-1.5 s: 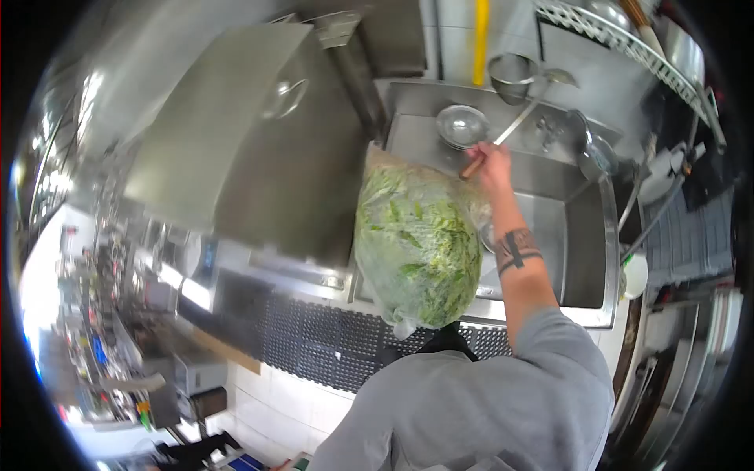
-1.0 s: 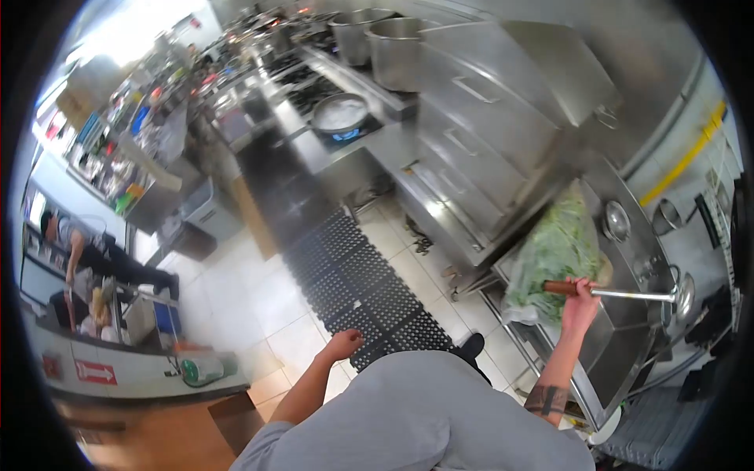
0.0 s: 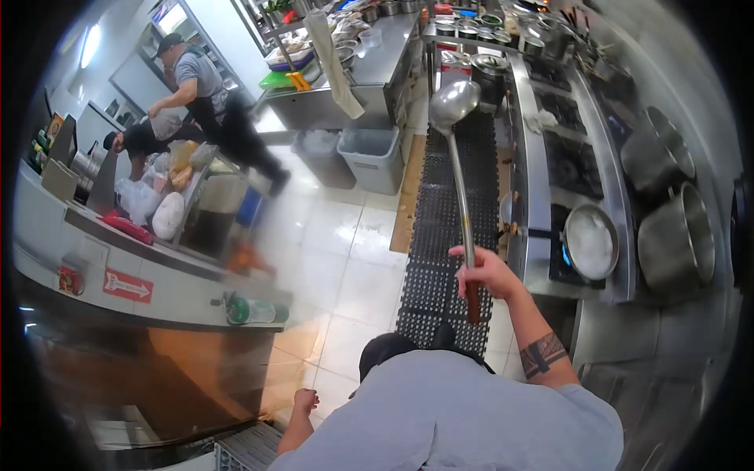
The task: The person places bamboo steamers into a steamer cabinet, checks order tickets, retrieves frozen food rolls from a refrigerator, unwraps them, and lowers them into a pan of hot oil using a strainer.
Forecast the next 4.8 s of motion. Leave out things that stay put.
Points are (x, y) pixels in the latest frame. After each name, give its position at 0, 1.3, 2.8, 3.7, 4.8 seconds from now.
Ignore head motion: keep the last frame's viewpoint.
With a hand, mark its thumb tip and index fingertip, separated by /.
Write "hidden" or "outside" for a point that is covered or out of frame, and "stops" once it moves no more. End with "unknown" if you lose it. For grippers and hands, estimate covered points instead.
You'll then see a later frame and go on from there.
long steel ladle with wooden handle: (459, 188) (434, 67) (457, 17) (458, 14) (472, 17)
small metal spoon: hidden hidden (486, 22) (491, 17) (503, 34)
left hand: (320, 387)/(321, 389) (428, 75)/(424, 78) (447, 17)/(445, 19) (452, 14)/(450, 16) (457, 14)/(456, 14)
right hand: (460, 270)/(455, 260) (476, 63)/(477, 65) (488, 21)/(488, 22) (493, 19)/(492, 18) (506, 33)/(506, 36)

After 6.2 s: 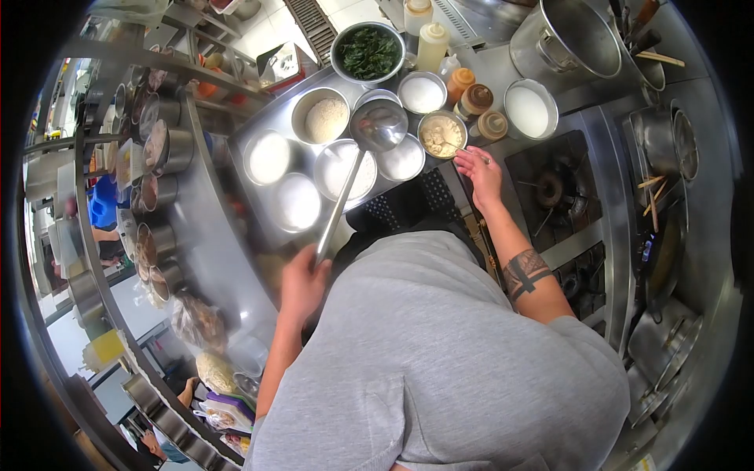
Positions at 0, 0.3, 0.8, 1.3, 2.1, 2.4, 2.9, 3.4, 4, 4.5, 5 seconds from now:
long steel ladle with wooden handle: (352, 177) (347, 177) (309, 126) (289, 122) (231, 148) (236, 188) (265, 163) (340, 251) (476, 382) (487, 429) (533, 458)
left hand: (327, 259)/(321, 245) (326, 260)/(318, 247) (331, 224)/(323, 226) (308, 238)/(307, 234) (245, 272)/(249, 269) (240, 262)/(244, 259) (215, 212)/(219, 211) (283, 237)/(283, 236) (428, 382)/(431, 377) (473, 394)/(475, 387) (535, 372)/(542, 364)
right hand: (476, 147)/(469, 145) (482, 159)/(483, 160) (385, 228)/(385, 212) (372, 195)/(390, 189) (306, 208)/(299, 188) (294, 249)/(293, 238) (300, 257)/(306, 256) (357, 343)/(366, 334) (447, 409)/(451, 405) (453, 437)/(454, 435) (516, 461)/(519, 458)

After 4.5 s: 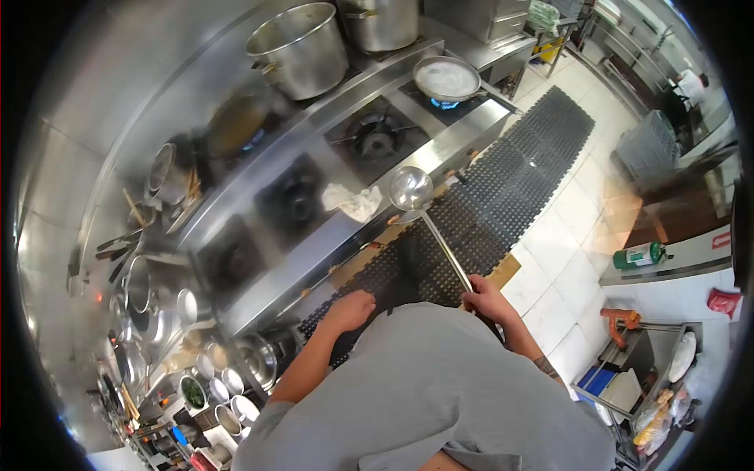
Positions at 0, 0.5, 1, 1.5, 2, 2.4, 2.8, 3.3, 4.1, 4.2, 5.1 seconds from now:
long steel ladle with wooden handle: (443, 244) (490, 115) (459, 62) (458, 46) (468, 54) (518, 49) (565, 46) (598, 28) (568, 86) (564, 85) (438, 108)
left hand: (372, 303)/(372, 299) (373, 206)/(365, 201) (373, 197)/(365, 194) (400, 219)/(384, 215) (437, 258)/(432, 259) (468, 213)/(463, 218) (494, 190)/(489, 193) (515, 166)/(511, 169) (566, 177)/(564, 184) (565, 178)/(563, 184) (598, 250)/(594, 250)
right hand: (465, 293)/(467, 288) (499, 145)/(496, 142) (467, 67)/(468, 69) (461, 42)/(464, 41) (473, 52)/(475, 54) (528, 50)/(532, 54) (577, 49)/(578, 52) (599, 27)/(599, 29) (581, 105)/(584, 108) (580, 104)/(583, 107) (450, 128)/(451, 127)

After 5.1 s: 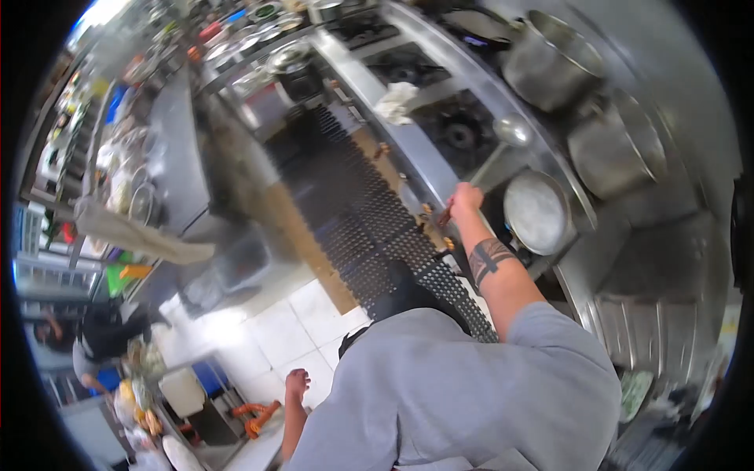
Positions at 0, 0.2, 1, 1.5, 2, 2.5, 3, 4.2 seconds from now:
left hand: (304, 368)/(307, 366) (327, 403)/(326, 401) (273, 406)/(277, 408) (229, 403)/(233, 403) (156, 386)/(157, 384) (136, 361)/(137, 358) (132, 358)/(135, 358) (110, 300)/(110, 298)
right hand: (460, 182)/(462, 185) (444, 166)/(441, 171) (261, 277)/(260, 268) (215, 298)/(219, 292) (139, 323)/(141, 319) (130, 333)/(133, 330) (98, 297)/(100, 296) (58, 192)/(60, 187)

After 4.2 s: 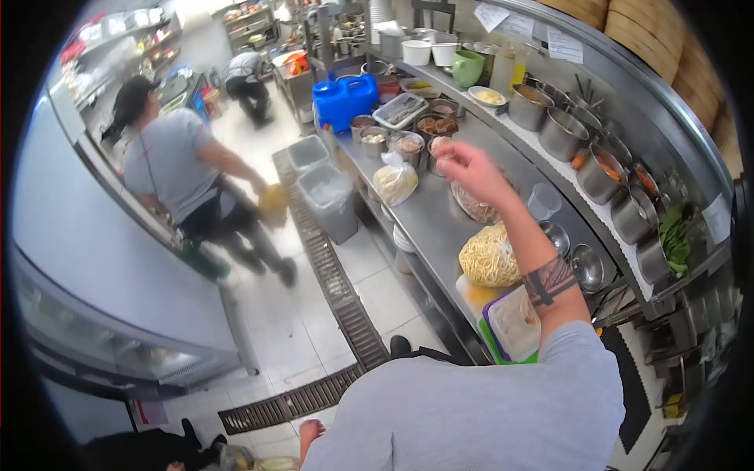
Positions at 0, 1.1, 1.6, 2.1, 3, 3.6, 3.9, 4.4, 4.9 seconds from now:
bunch of white paper order tickets: (491, 16) (333, 119) (426, 102) (506, 34) (517, 44) (515, 118) (509, 142) (550, 209) (594, 231)
left hand: (329, 424)/(324, 421) (340, 148)/(350, 150) (408, 74)/(416, 74) (471, 11)/(480, 13) (489, 24)/(490, 28) (461, 84)/(463, 88) (461, 111)/(462, 108) (546, 191)/(553, 190) (620, 219)/(617, 204)
right hand: (441, 162)/(439, 155) (358, 150)/(363, 153) (459, 75)/(460, 78) (517, 38)/(520, 44) (562, 50)/(562, 57) (479, 103)/(489, 98) (470, 108)/(481, 106) (570, 196)/(574, 189) (624, 241)/(621, 226)

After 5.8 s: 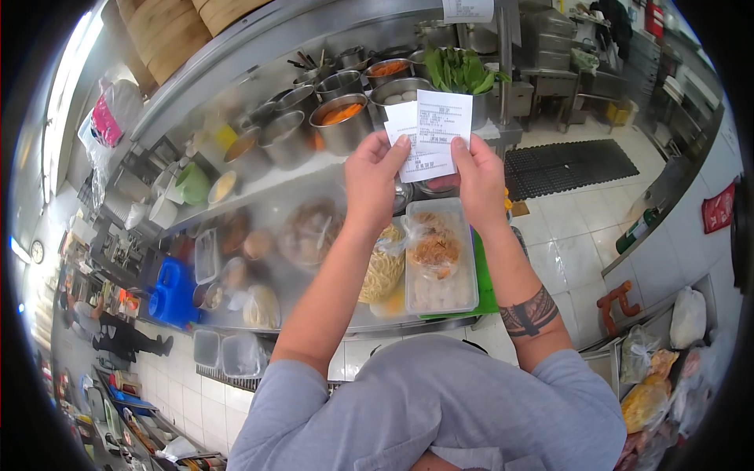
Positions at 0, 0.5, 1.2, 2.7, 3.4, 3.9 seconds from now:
bunch of white paper order tickets: (430, 134) (423, 141) outside hidden hidden hidden
left hand: (403, 136)/(405, 132) (404, 135)/(408, 131) (395, 303)/(393, 298) outside outside outside
right hand: (458, 136)/(439, 133) (442, 148)/(442, 137) outside outside unknown

